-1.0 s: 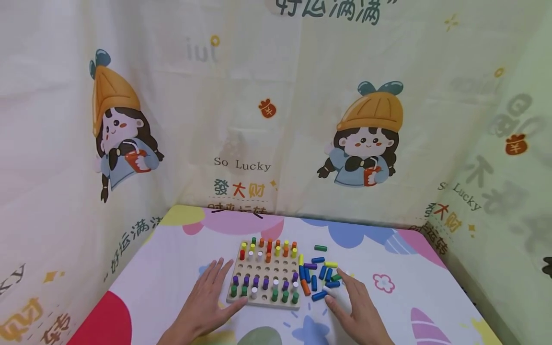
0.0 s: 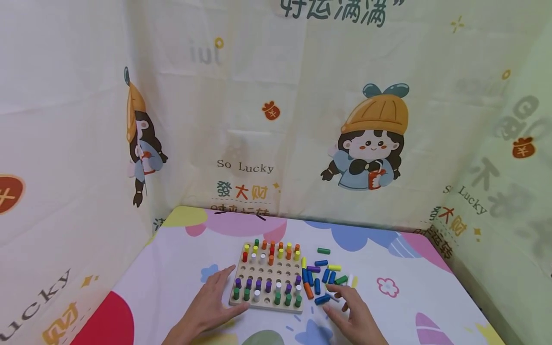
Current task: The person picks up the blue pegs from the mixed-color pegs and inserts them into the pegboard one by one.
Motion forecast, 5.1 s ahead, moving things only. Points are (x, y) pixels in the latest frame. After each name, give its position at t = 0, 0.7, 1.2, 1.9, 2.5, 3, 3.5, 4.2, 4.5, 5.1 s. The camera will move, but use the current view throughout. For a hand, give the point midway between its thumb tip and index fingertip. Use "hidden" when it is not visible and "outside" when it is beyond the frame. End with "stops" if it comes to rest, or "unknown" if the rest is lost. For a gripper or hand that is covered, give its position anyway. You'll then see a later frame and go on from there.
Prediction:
blue cylindrical peg: (323, 299) (323, 299) (322, 301) (323, 297) (315, 290) (301, 283) (288, 278) (277, 275) (272, 273) (263, 272)
right hand: (323, 300) (321, 302) (321, 308) (322, 303) (314, 293) (301, 285) (287, 281) (275, 279) (271, 277) (261, 276)

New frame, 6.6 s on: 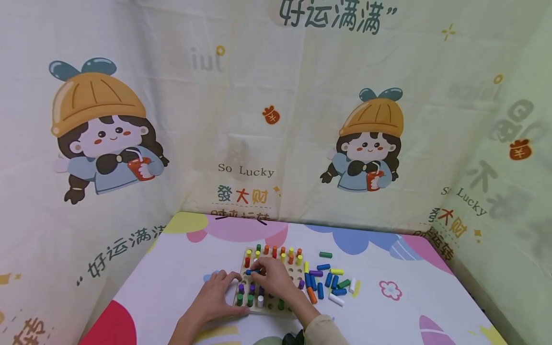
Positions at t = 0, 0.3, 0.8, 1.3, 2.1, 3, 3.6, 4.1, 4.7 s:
right hand: (249, 276) (246, 276) (245, 273) (244, 271) (245, 274) (254, 289) (270, 298) (279, 304) (292, 305)

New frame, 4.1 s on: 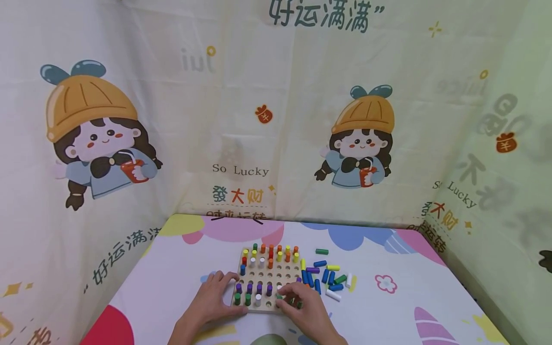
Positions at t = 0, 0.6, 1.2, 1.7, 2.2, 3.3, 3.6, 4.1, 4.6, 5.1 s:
right hand: (276, 301) (289, 301) (300, 297) (307, 295) (316, 295) (317, 293) (320, 294) (321, 294) (320, 294) (313, 288)

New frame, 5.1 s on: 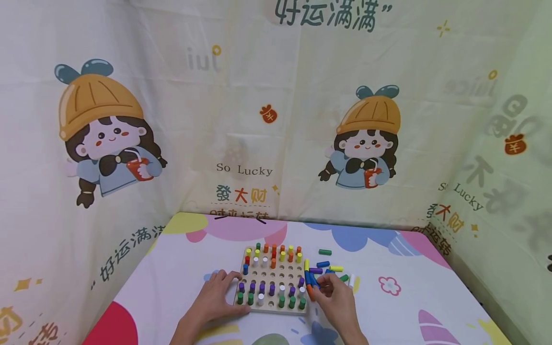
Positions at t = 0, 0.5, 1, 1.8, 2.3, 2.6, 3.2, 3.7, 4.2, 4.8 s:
blue cylindrical peg: (313, 280) (308, 279) (295, 280) (283, 280) (278, 278) (274, 277) (267, 274) (264, 272) (260, 271) (257, 273)
right hand: (316, 289) (309, 287) (297, 289) (284, 289) (280, 287) (276, 287) (270, 283) (266, 279) (262, 277) (258, 276)

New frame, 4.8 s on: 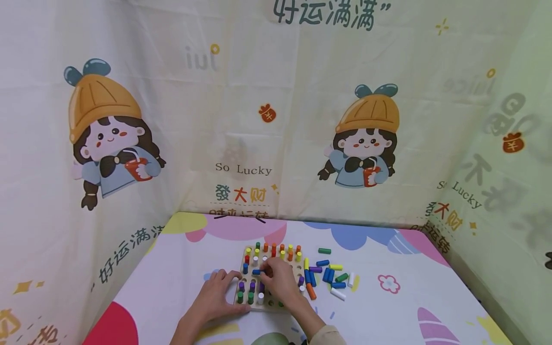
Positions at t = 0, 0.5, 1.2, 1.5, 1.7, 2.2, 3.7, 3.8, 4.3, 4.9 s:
right hand: (258, 275) (256, 270) (254, 268) (254, 272) (256, 274) (259, 281) (292, 274) (294, 274) (305, 274) (312, 281)

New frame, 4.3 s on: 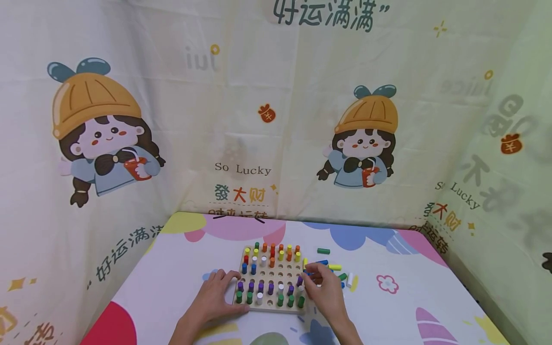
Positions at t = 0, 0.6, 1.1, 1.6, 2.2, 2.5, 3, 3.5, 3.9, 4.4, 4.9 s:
blue cylindrical peg: (311, 278) (311, 278) (311, 278) (311, 278) (310, 278) (310, 278) (312, 279) (312, 279) (313, 276) (310, 272) (301, 271)
right hand: (304, 274) (310, 281) (312, 285) (311, 285) (311, 286) (311, 286) (315, 288) (315, 289) (316, 286) (312, 281) (304, 279)

